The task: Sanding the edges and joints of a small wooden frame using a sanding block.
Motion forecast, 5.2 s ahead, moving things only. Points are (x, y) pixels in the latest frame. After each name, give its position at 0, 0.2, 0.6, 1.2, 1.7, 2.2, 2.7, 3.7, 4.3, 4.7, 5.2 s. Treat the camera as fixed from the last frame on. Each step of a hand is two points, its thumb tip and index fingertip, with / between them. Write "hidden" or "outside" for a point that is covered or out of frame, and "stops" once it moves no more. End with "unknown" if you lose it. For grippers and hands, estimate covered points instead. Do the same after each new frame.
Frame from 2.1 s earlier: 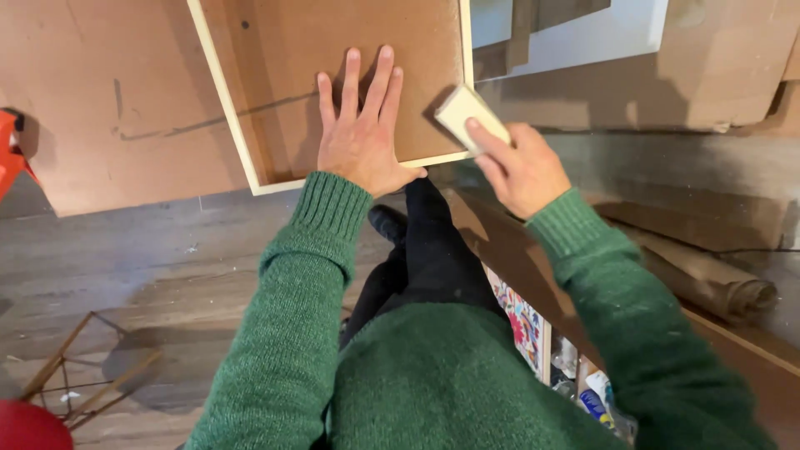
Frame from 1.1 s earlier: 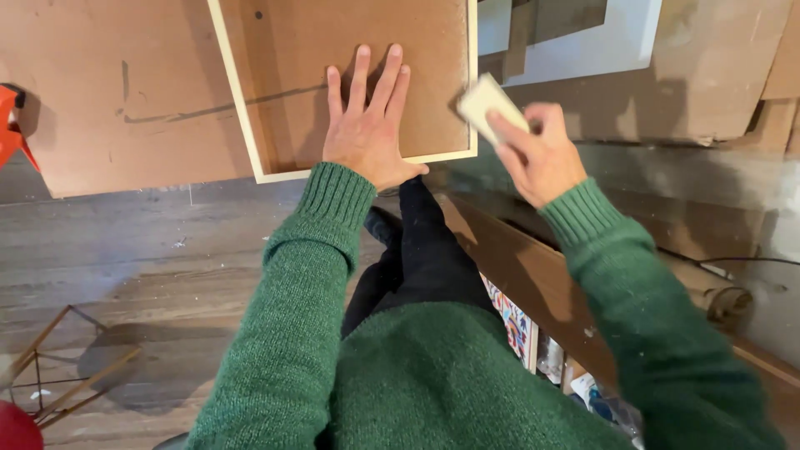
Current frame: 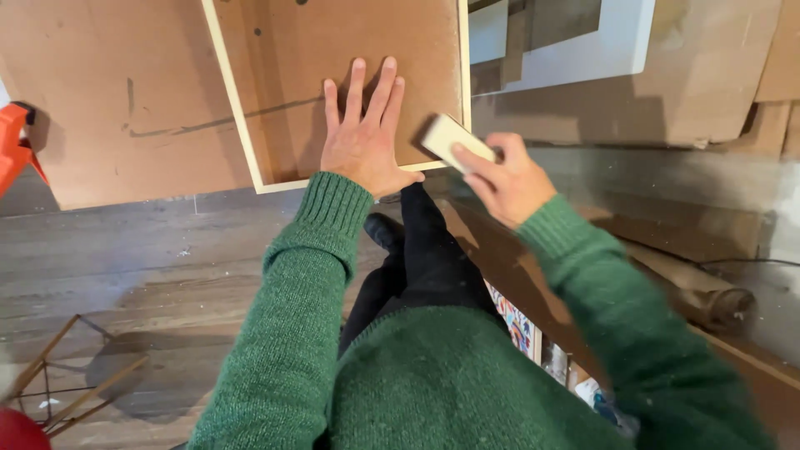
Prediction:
sanding block wrapped in pale sandpaper: (462, 149) (467, 106) (461, 153) (450, 132) (490, 117) (480, 89) (472, 124) (478, 160) (484, 159) outside outside
right hand: (473, 169)/(461, 139) (473, 150)/(467, 119) (469, 186)/(456, 157) (464, 167)/(455, 133) (488, 147)/(484, 116) (481, 133)/(478, 99) (472, 161)/(470, 129) (471, 180)/(473, 146) (476, 178)/(480, 145) (459, 4)/outside outside

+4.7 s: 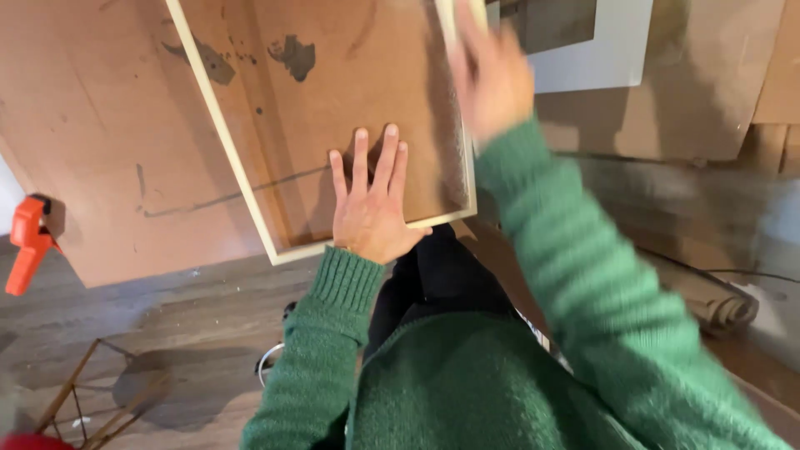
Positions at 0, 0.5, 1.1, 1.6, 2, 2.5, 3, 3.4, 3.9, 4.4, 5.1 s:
sanding block wrapped in pale sandpaper: (460, 25) (462, 50) (473, 46) (477, 41) (475, 39) (472, 58) (474, 67) (470, 50) (478, 110) outside outside
left hand: (429, 236)/(400, 147) (430, 235)/(399, 148) (431, 237)/(404, 150) (434, 235)/(404, 151) (436, 230)/(407, 143) (433, 228)/(406, 143) (432, 232)/(405, 145) (429, 238)/(403, 151) (432, 232)/(410, 147) (406, 61)/outside outside
right hand: (459, 67)/(466, 40) (464, 1)/outside (485, 30)/outside (487, 41)/(480, 11) (490, 38)/(486, 4) (486, 46)/(482, 12) (481, 70)/(482, 28) (477, 83)/(482, 44) (480, 124)/(486, 88) outside outside

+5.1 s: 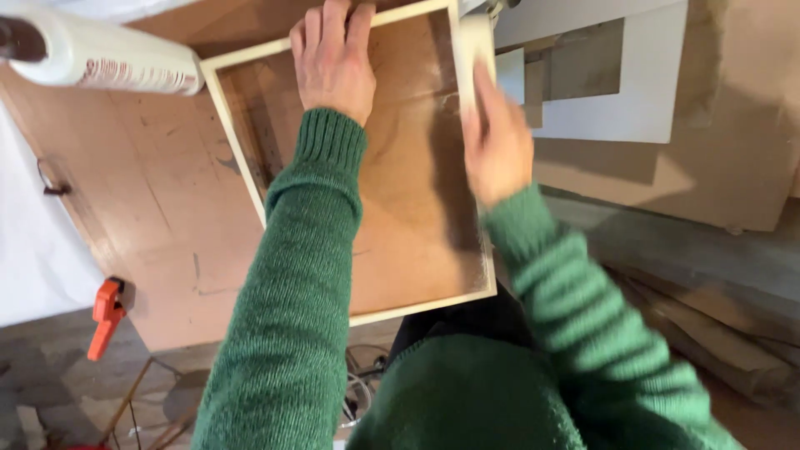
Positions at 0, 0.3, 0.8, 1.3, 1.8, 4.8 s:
sanding block wrapped in pale sandpaper: (478, 81) (481, 122) (482, 184) (486, 220) (486, 182) (480, 177)
left hand: (354, 44)/(364, 7) (351, 42)/outside (352, 44)/(363, 3) (349, 49)/(363, 6) (348, 38)/outside (347, 39)/(359, 4)
right hand: (470, 117)/(483, 72) (472, 142)/(485, 100) (473, 192)/(483, 157) (490, 213)/(491, 175) (465, 186)/(490, 136) (478, 193)/(490, 139)

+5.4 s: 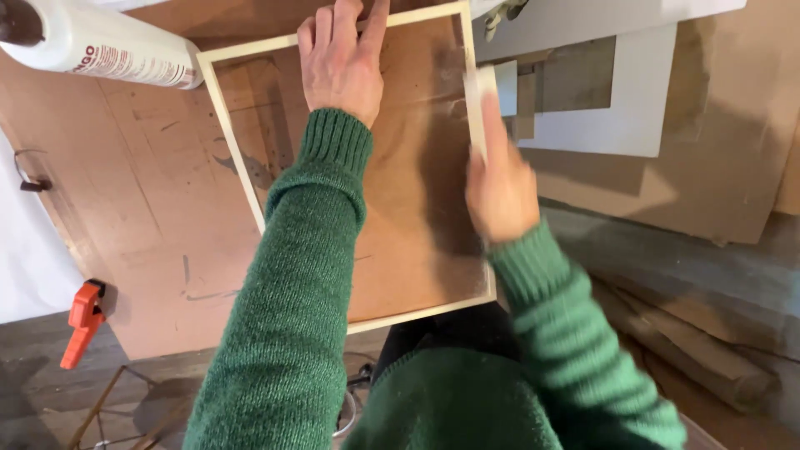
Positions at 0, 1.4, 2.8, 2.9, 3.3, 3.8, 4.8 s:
sanding block wrapped in pale sandpaper: (482, 121) (485, 211) (485, 184) (485, 199) (484, 195) (485, 200) (501, 278)
left hand: (365, 43)/outside (358, 48)/(376, 5) (352, 42)/outside (352, 43)/outside (358, 40)/outside (352, 42)/outside (360, 51)/(347, 52)
right hand: (479, 155)/(498, 93) (483, 226)/(495, 174) (486, 218)/(498, 163) (482, 216)/(496, 164) (484, 224)/(497, 169) (485, 231)/(498, 176) (492, 272)/(507, 228)

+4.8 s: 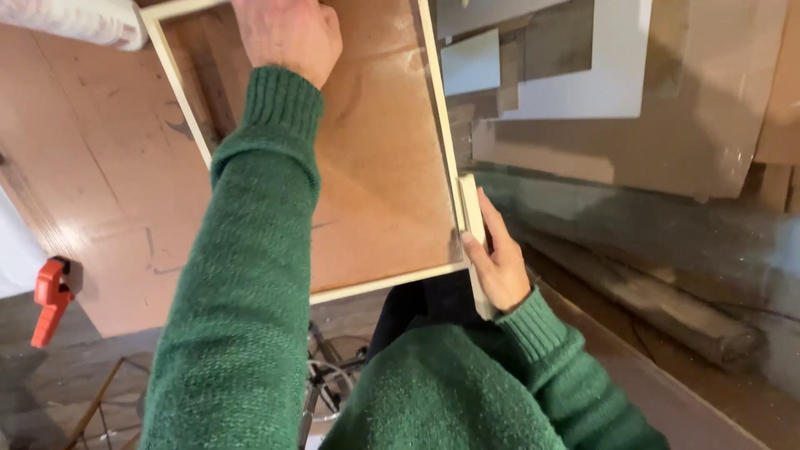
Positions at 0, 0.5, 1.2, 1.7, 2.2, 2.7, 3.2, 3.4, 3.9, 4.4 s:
sanding block wrapped in pale sandpaper: (475, 240) (473, 252) (463, 173) (467, 204) (469, 231) (467, 176) (455, 91) (466, 162) (466, 222) (443, 123)
left hand: (320, 11)/(307, 14) (398, 288)/(403, 218) (389, 281)/(406, 223) (389, 275)/(406, 224) (391, 272)/(407, 219) (389, 273)/(408, 222) (387, 278)/(409, 223) (389, 276)/(408, 221) (384, 276)/(402, 217) (380, 274)/(403, 220)
right hand: (465, 235)/(480, 190) (469, 238)/(475, 200) (462, 168)/(466, 120) (466, 193)/(467, 152) (469, 209)/(471, 169) (453, 177)/(473, 124) (430, 99)/(456, 31) (443, 157)/(459, 100) (447, 227)/(463, 179) (451, 139)/(453, 90)

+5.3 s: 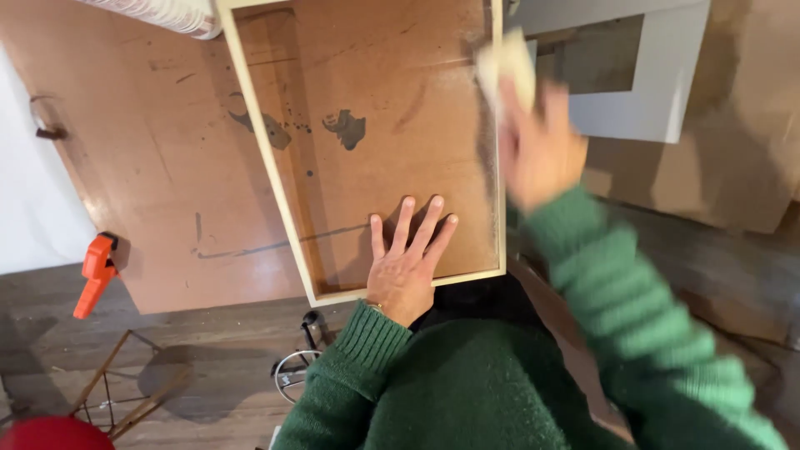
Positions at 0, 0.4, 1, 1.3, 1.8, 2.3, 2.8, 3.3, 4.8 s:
sanding block wrapped in pale sandpaper: (510, 90) (527, 145) (440, 231) (431, 233) (400, 226) (375, 249) (542, 253) (521, 245) (496, 34)
left hand: (420, 269)/(451, 218) (440, 307)/(447, 218) (428, 268)/(407, 210) (413, 273)/(398, 220) (405, 274)/(386, 231) (402, 268)/(375, 232) (497, 307)/(481, 247) (454, 282)/(452, 206) (439, 271)/(448, 206)
right hand: (510, 127)/(506, 82) (591, 88)/(516, 78) (504, 192)/(457, 190) (492, 187)/(447, 184) (380, 161)/(387, 176) (385, 279)/(370, 230) (519, 267)/(565, 201) (518, 245)/(529, 192) (482, 28)/outside

